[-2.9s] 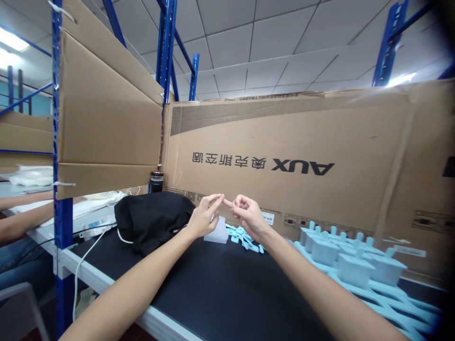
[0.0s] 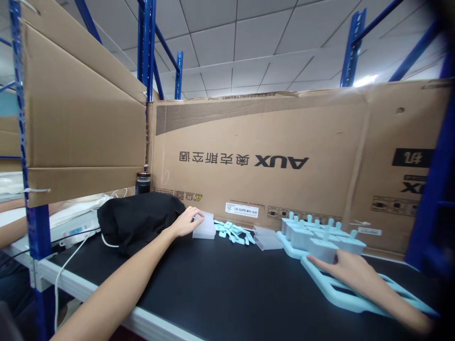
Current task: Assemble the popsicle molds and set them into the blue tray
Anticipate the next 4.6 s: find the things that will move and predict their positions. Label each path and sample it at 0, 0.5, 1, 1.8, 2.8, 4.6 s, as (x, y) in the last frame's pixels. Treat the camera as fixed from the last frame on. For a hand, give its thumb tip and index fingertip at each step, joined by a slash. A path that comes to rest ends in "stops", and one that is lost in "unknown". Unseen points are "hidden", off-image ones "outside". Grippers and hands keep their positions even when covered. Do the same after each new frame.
clear popsicle mold: (323, 251) (325, 250) (286, 221) (240, 215) (265, 236) (268, 237)
blue popsicle stick lid: (325, 241) (327, 237) (279, 211) (235, 219) hidden hidden
left hand: (203, 219)/(204, 220) (204, 220)/(205, 221) (205, 222)/(205, 221) (204, 226)/(205, 221) (254, 252)/(252, 248) (253, 249)/(249, 247)
right hand: (310, 255)/(339, 271) (311, 252)/(336, 264) (280, 226)/(288, 219) (234, 223)/(241, 213) (278, 249)/(269, 235) (339, 252)/(348, 257)

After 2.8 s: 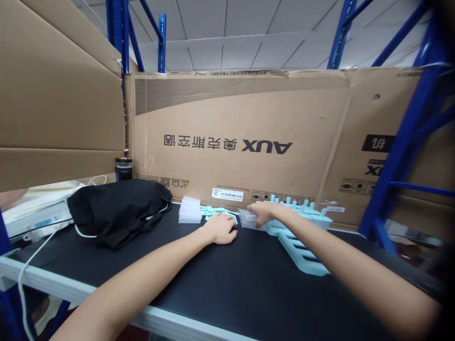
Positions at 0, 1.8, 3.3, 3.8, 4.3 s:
clear popsicle mold: (319, 224) (318, 227) (239, 203) (230, 202) (246, 206)
blue popsicle stick lid: (321, 216) (320, 215) (231, 202) (220, 211) hidden
left hand: (238, 232)/(236, 228) (237, 230)/(233, 227) (236, 242)/(229, 235) (234, 243)/(229, 235) (236, 243)/(232, 237)
right hand: (259, 227)/(252, 216) (310, 227)/(316, 231) (233, 210)/(239, 197) (225, 207)/(232, 196) (249, 213)/(244, 203)

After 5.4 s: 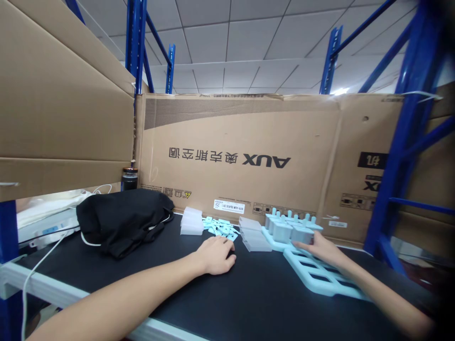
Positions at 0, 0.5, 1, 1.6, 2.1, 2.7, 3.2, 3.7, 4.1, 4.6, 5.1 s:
clear popsicle mold: hidden (304, 236) (269, 224) (232, 212) (228, 213) (249, 225) stops
blue popsicle stick lid: hidden (306, 225) (268, 219) (227, 213) (222, 227) hidden hidden hidden hidden hidden hidden
left hand: (237, 257)/(235, 252) (237, 258)/(234, 252) (237, 257)/(233, 251) (236, 257)/(233, 250) (236, 257)/(233, 250) (248, 257)/(243, 250) (247, 254)/(241, 246) (248, 245)/(243, 234) (248, 247)/(245, 234) (241, 255)/(237, 249) (236, 255)/(232, 250)

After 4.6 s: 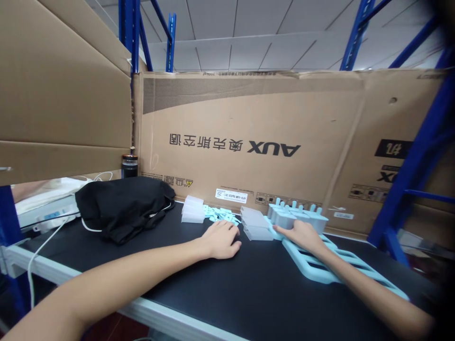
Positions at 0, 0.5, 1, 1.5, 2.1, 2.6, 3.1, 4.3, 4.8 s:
clear popsicle mold: (284, 223) (289, 220) (250, 198) (233, 198) (253, 217) stops
blue popsicle stick lid: (286, 213) (290, 210) (243, 194) (228, 199) hidden hidden hidden hidden hidden
left hand: (242, 243)/(238, 236) (237, 243)/(233, 237) (236, 241)/(232, 236) (235, 242)/(231, 237) (236, 243)/(233, 238) (242, 244)/(239, 236) (254, 230)/(250, 220) (237, 228)/(233, 225) (237, 229)/(234, 224)
right hand: (275, 225)/(292, 236) (278, 221)/(292, 231) (243, 203)/(247, 194) (225, 207)/(231, 196) (263, 228)/(259, 215) (259, 235)/(256, 223) (310, 213)/(314, 215) (308, 227)/(321, 230) (309, 225)/(328, 225)

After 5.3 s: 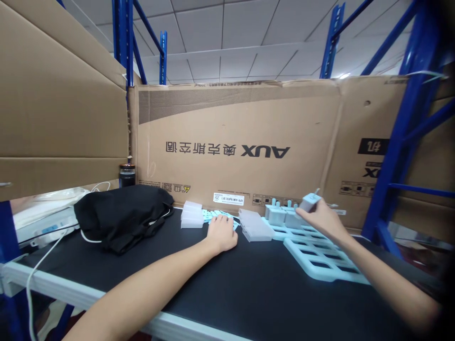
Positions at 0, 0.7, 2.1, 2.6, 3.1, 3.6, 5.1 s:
clear popsicle mold: (281, 213) (236, 200) (249, 206) (249, 212) stops
blue popsicle stick lid: (279, 207) (231, 202) hidden hidden hidden hidden hidden
left hand: (235, 231)/(232, 226) (224, 243)/(224, 240) (240, 246)/(238, 238) (238, 244)/(234, 236) (236, 242)/(232, 233) stops

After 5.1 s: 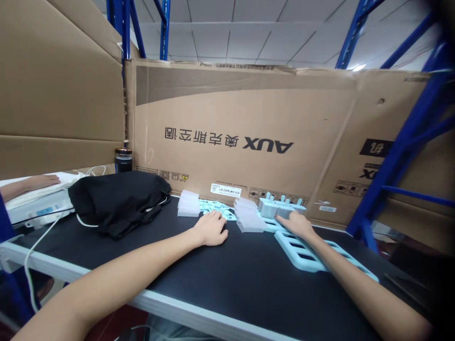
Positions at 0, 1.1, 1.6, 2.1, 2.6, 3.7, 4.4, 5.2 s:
clear popsicle mold: (284, 214) (232, 193) (224, 194) (247, 201) stops
blue popsicle stick lid: (287, 205) (227, 192) (217, 206) hidden hidden hidden hidden hidden
left hand: (229, 231)/(226, 224) (227, 227)/(224, 223) (227, 228)/(224, 222) (227, 228)/(224, 223) (227, 229)/(225, 223) (227, 228)/(225, 223) (229, 226)/(226, 219) (237, 212)/(235, 209)
right hand: (276, 214)/(287, 216) (227, 199)/(230, 187) (218, 200)/(225, 193) (246, 207)/(246, 196) (245, 211)/(243, 202) (246, 208)/(244, 204) (244, 206)/(241, 196) (263, 193)/(260, 191)

